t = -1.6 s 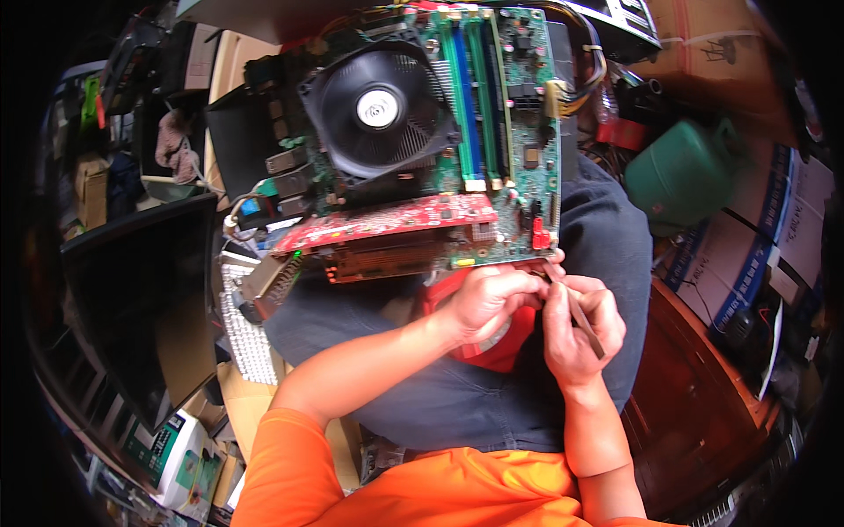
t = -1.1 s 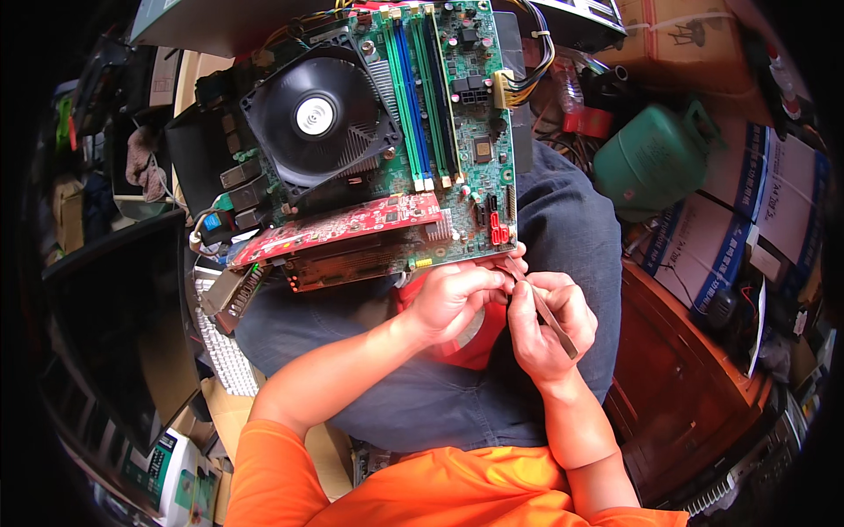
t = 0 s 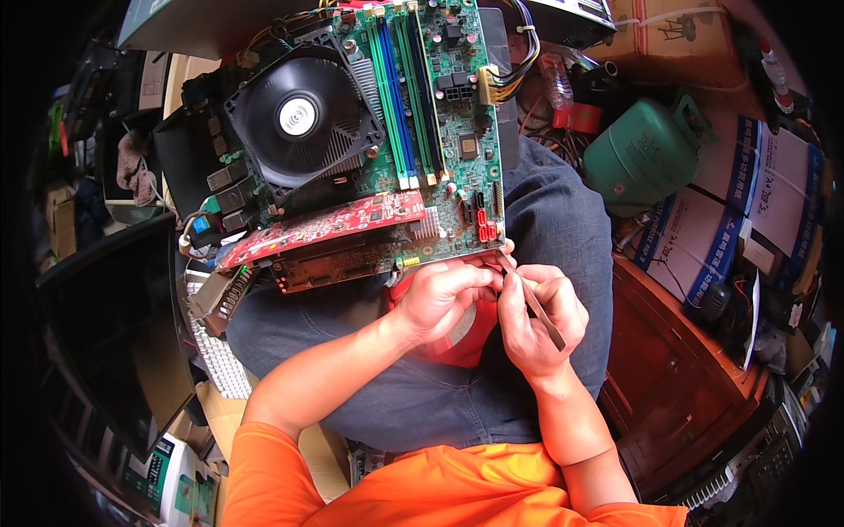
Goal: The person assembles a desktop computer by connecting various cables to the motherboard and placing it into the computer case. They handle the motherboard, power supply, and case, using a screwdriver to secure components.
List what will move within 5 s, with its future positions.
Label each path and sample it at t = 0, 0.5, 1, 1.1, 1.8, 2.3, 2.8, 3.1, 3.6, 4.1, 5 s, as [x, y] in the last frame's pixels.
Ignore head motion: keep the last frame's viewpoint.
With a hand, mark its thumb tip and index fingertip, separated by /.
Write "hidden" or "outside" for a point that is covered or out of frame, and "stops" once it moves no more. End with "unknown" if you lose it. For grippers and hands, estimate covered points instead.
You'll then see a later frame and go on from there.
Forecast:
metal tweezers: [533, 302] [534, 301] [532, 301] [532, 301] [547, 311] [642, 255] [622, 257] [567, 289] [538, 330] [509, 365] hidden
open metal computer case: [554, 11] [554, 11] [554, 11] [554, 11] [554, 11] [554, 11] [554, 11] [554, 11] outside outside [687, 519]
left hand: [483, 278]/[506, 244] [483, 278]/[506, 244] [484, 276]/[505, 244] [485, 276]/[506, 244] [478, 277]/[498, 249] [494, 308]/[507, 291] [607, 303]/[611, 244] [560, 309]/[564, 299] [510, 335]/[517, 345] [504, 392]/[509, 380] [469, 448]/[481, 455]

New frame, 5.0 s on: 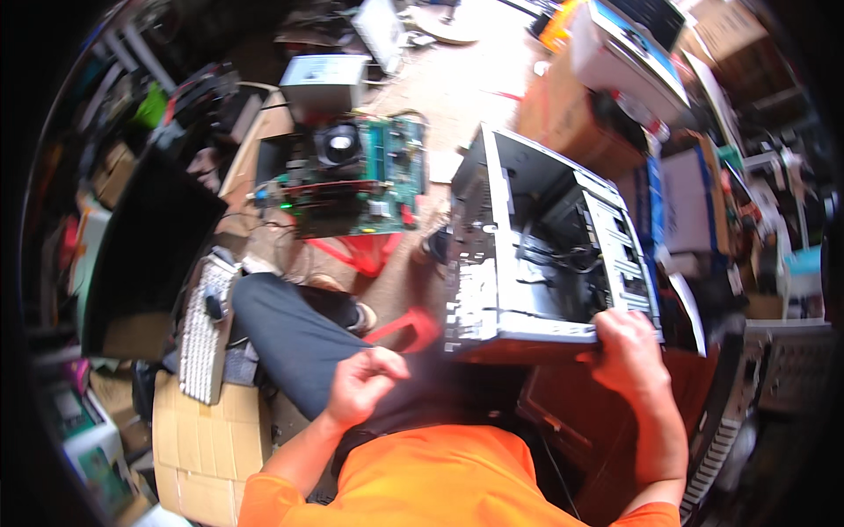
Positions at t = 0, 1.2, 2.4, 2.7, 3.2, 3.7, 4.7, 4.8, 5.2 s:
metal tweezers: hidden [544, 370] [534, 376] [530, 366] [521, 366] [479, 325] [412, 259] [415, 255] [406, 254]
open metal computer case: [543, 248] [555, 282] [551, 285] [548, 280] [545, 281] [543, 282] [537, 285] stops
ribbon cable with white label and black plug: [541, 252] [541, 252] hidden hidden [570, 266] [568, 222] [454, 207] [455, 207] [446, 207]
left hand: [390, 379]/[398, 375] [513, 370]/[531, 343] [501, 377]/[520, 350] [507, 365]/[513, 350] [494, 366]/[511, 347] [504, 365]/[512, 348] [438, 280]/[415, 247] [443, 270]/[422, 242] [434, 257]/[425, 245]
right hand: [585, 355]/[600, 341] [567, 373]/[567, 367] [580, 281]/[575, 281] [557, 268]/[562, 261] [614, 195]/[609, 180] [597, 212]/[598, 174] [480, 190]/[485, 193] [482, 190]/[486, 192] [485, 194]/[484, 186]

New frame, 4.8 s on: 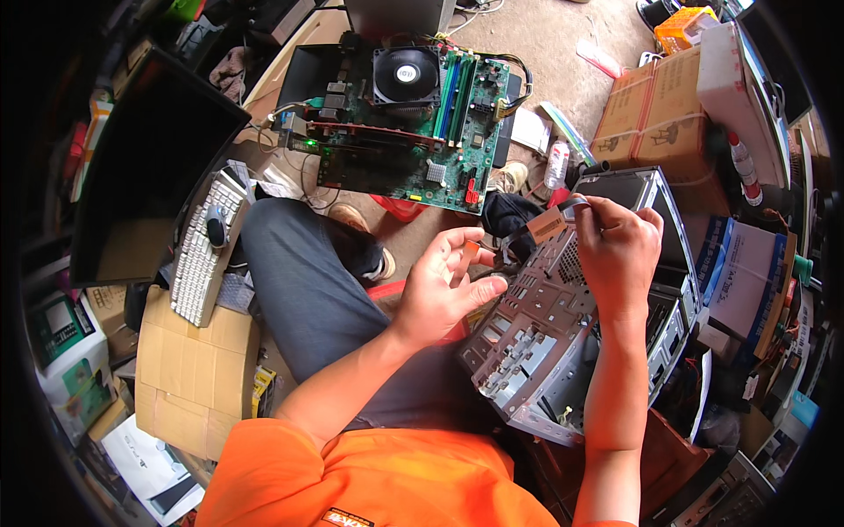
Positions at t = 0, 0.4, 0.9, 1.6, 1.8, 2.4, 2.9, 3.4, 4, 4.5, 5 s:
metal tweezers: [468, 254] [457, 247] [447, 244] [443, 243] [444, 242] [451, 237] [456, 232] [456, 242] stops
ribbon cable with white label and black plug: [546, 224] [534, 222] [525, 224] [526, 226] [525, 226] [528, 229] [516, 227] [511, 230] [504, 224] [506, 216] [507, 211]
left hand: [498, 288]/[482, 237] [491, 264]/[483, 241] [478, 264]/[466, 237] [474, 258]/[467, 239] [474, 258]/[469, 240] [474, 252]/[473, 239] [478, 244]/[474, 235] [479, 249]/[474, 235] [480, 250]/[466, 231] [474, 252]/[456, 230] [477, 248]/[459, 227]
right hand: [580, 203]/[582, 206] [581, 210]/[584, 199] [568, 226]/[578, 194] [556, 229]/[557, 214] [555, 230]/[557, 217] [562, 233]/[555, 225] [545, 242]/[548, 240] [542, 246]/[536, 237] [533, 255]/[535, 245] [533, 255]/[532, 234] [535, 258]/[532, 232]

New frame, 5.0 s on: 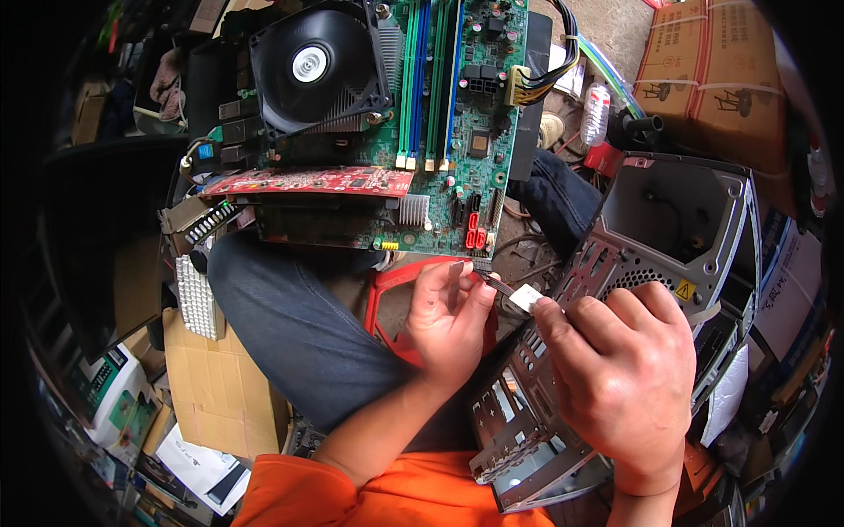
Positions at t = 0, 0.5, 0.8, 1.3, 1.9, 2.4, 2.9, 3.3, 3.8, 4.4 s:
metal tweezers: [454, 289] [457, 285] [458, 283] [431, 295] [443, 279] stops
ribbon cable with white label and black plug: [526, 298] [526, 294] [529, 287] stops
left hand: [489, 288]/[463, 263] [490, 284]/[463, 261] [492, 280]/[463, 258] [471, 281]/[464, 263] [479, 269]/[488, 255] [480, 264]/[483, 255] [477, 265]/[480, 256] [475, 262]/[481, 253] [477, 267]/[477, 255] [477, 267]/[476, 257]
right hand: [561, 354]/[565, 311] [561, 353]/[563, 308] [560, 344]/[564, 297] [559, 334]/[563, 294] [565, 336]/[568, 294] [563, 338]/[564, 292] [560, 336]/[562, 293] stops

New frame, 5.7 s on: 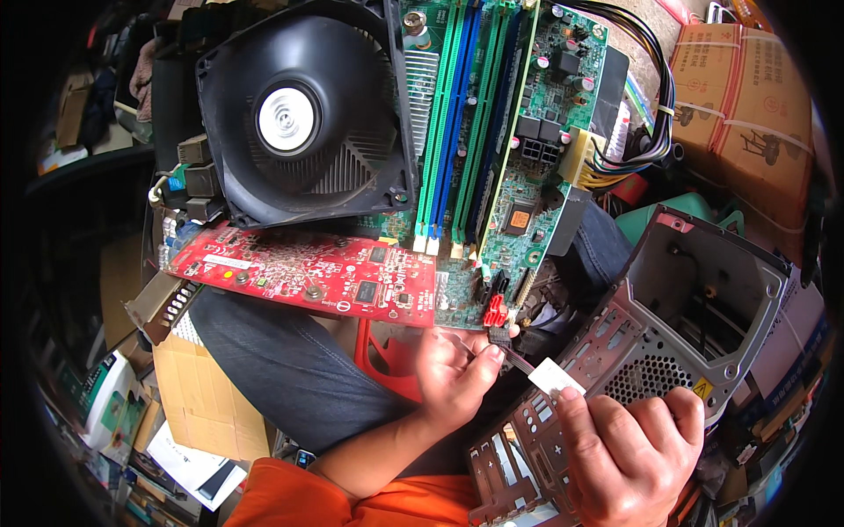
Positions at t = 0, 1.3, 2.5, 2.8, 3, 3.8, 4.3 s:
open metal computer case: [633, 375] [633, 375] [633, 375] [633, 375] [633, 375] [631, 393] [624, 310]
ribbon cable with white label and black plug: [554, 378] [554, 380] [555, 379] [554, 377] [555, 376] [727, 410] [643, 414]
left hand: [494, 345]/[475, 321] [490, 351]/[479, 310] [484, 347]/[483, 306] [485, 346]/[473, 302] [489, 345]/[473, 305] [532, 525]/[550, 498] [517, 503]/[535, 480]
right hand: [582, 442]/[574, 396] [578, 449]/[572, 400] [580, 444]/[572, 401] [580, 446]/[573, 400] [582, 446]/[575, 402] [643, 436]/[664, 435] [752, 324]/[735, 301]

